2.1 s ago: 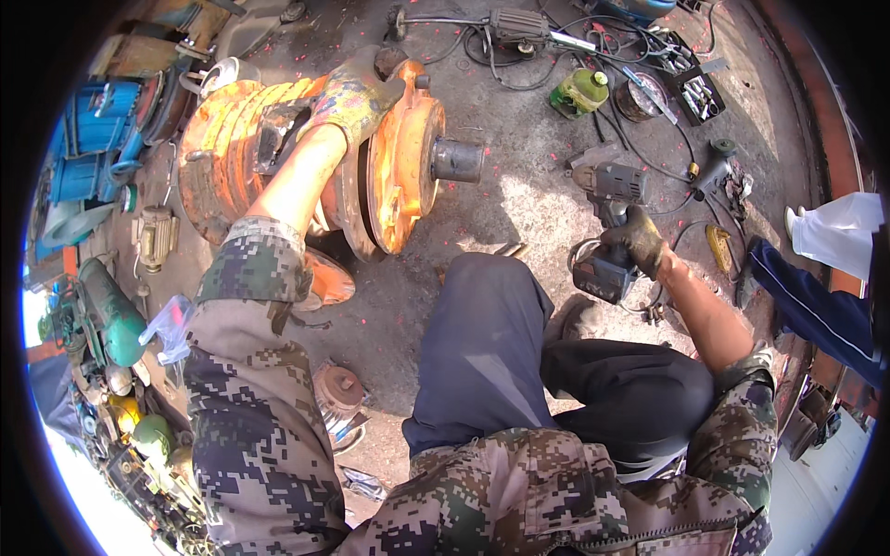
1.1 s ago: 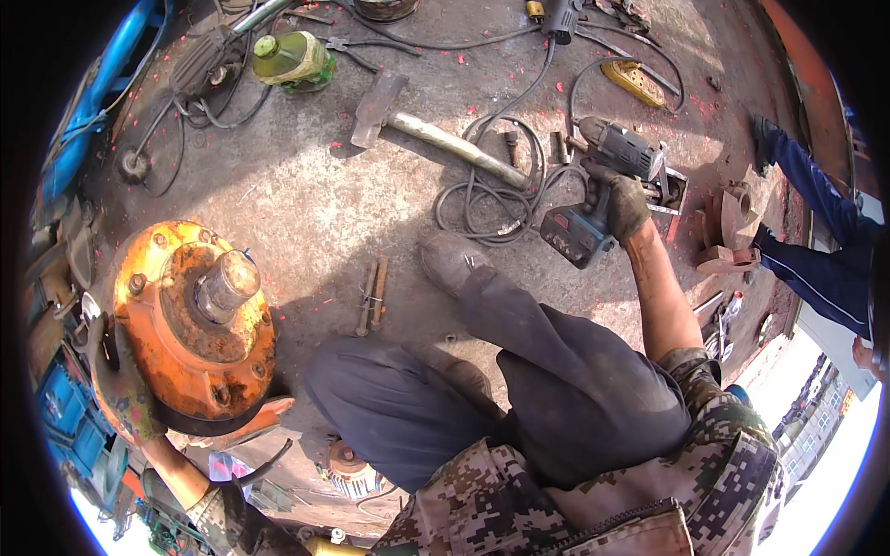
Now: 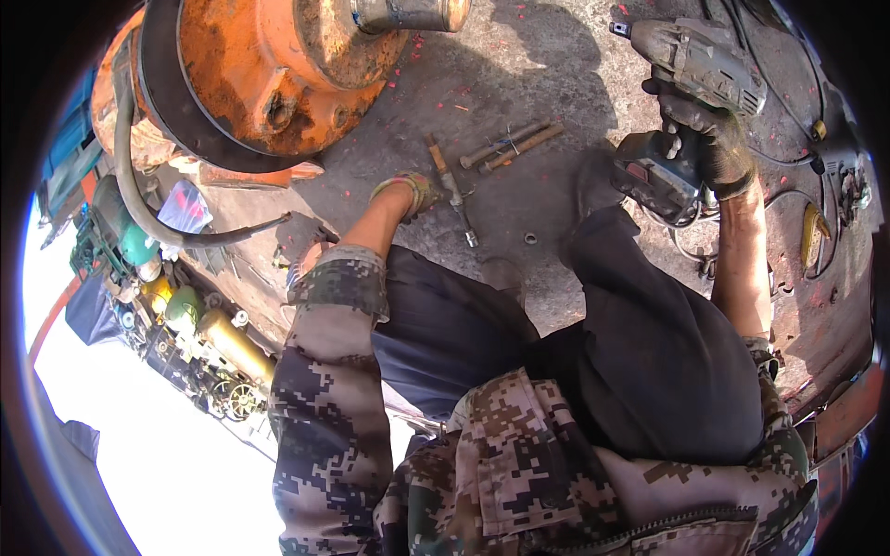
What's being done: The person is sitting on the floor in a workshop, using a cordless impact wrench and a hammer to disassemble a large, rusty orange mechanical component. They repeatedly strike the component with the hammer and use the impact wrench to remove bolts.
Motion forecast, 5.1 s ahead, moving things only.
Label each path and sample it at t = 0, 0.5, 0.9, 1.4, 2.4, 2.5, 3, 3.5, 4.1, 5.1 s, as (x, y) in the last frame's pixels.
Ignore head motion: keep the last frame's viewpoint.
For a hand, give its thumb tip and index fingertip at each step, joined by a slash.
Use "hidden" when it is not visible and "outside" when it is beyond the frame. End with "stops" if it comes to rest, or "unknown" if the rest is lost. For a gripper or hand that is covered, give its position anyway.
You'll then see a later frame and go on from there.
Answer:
cordless impact wrench: (684, 111) (644, 98) (658, 113) (655, 109) (661, 145) (660, 153) (631, 81) outside outside outside
long hex bit socket: hidden hidden hidden (474, 171) (522, 78) (529, 79) outside outside outside outside
left hand: (440, 197)/(424, 198) (463, 153)/(449, 163) (482, 182)/(475, 187) (488, 160)/(494, 168) (490, 67)/(503, 51) (509, 61)/(507, 44) (408, 67)/(342, 11) (242, 55)/(150, 50) stops
right hand: (669, 103)/(653, 81) (631, 97)/(623, 66) (642, 106)/(638, 79) (634, 112)/(632, 82) (641, 180)/(630, 117) (628, 187)/(626, 123) (620, 75)/(596, 39) outside outside outside

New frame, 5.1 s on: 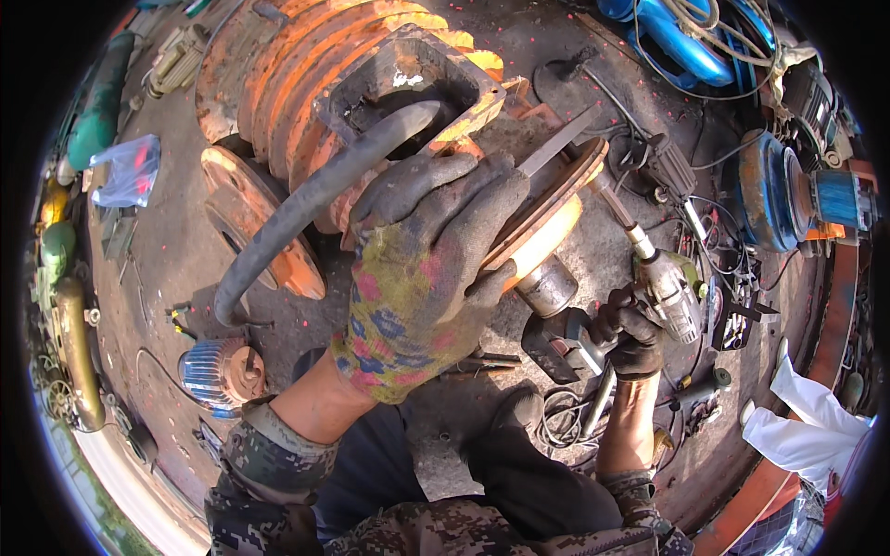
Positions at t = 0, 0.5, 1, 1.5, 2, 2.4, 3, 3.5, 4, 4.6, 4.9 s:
cordless impact wrench: (633, 317) (632, 314) (623, 334) (614, 364) (505, 439) (501, 447) (542, 440) stops
long hex bit socket: (626, 222) (626, 219) (628, 214) (642, 233) (528, 336) (528, 368) (568, 365) (551, 353) stops
dark rusty hex bit socket: hidden hidden hidden hidden hidden hidden hidden hidden (616, 434) (617, 415) (623, 419)
left hand: (497, 267)/(519, 180) (498, 264)/(519, 179) (504, 263)/(522, 174) (518, 243)/(534, 170) (522, 225)/(533, 161) (552, 227)/(576, 182) (524, 252)/(514, 142) (424, 214)/(415, 129) (440, 242)/(435, 149) (415, 245)/(420, 161) (415, 212)/(421, 144)
right hand: (625, 315)/(623, 295) (627, 311)/(620, 289) (641, 307)/(624, 291) (634, 325)/(623, 305) (543, 396)/(531, 386) (534, 414)/(530, 405) (562, 409)/(556, 402) (593, 440)/(604, 438) (610, 435)/(615, 436) (609, 422)/(617, 417) (618, 424)/(623, 422)

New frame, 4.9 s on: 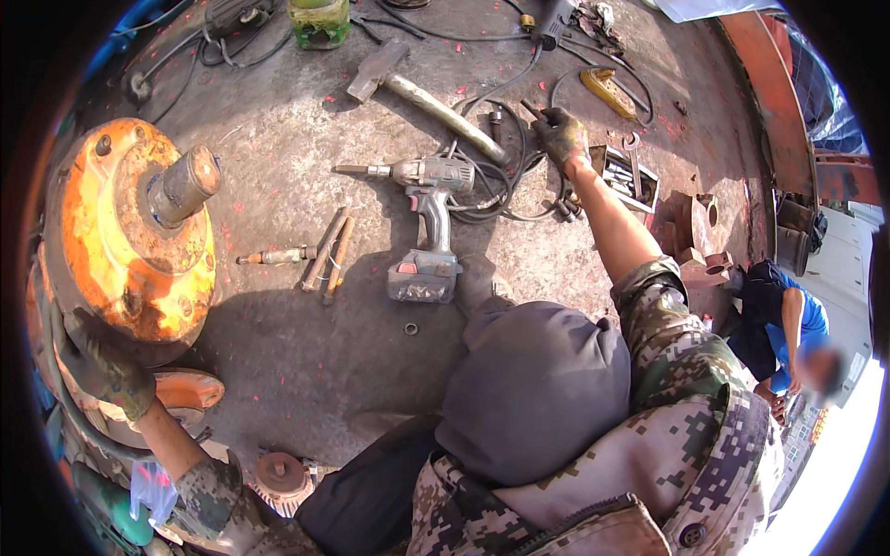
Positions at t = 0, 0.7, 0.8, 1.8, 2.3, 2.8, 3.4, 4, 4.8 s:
dark rusty hex bit socket: (535, 113) (492, 108) (496, 109) (424, 174) (423, 175) (434, 168) (451, 196) (552, 114) (547, 112)
short silver hex bit socket: (496, 124) (503, 141) (508, 143) (407, 185) (407, 185) (407, 173) (417, 213) (413, 176) (418, 186)
left hand: (80, 314)/(62, 297) (95, 316)/(72, 296) (148, 279)/(120, 251) (393, 166)/(414, 172) (398, 168)/(413, 179) (423, 174)/(419, 166) (442, 207)/(433, 186) (402, 175)/(404, 161) (413, 175)/(417, 170)
right hand: (537, 120)/(543, 114) (505, 128)/(486, 121) (509, 130)/(489, 122) (431, 206)/(415, 186) (430, 211)/(417, 189) (427, 198)/(429, 175) (449, 216)/(459, 195) (543, 124)/(559, 105) (560, 118)/(564, 111)

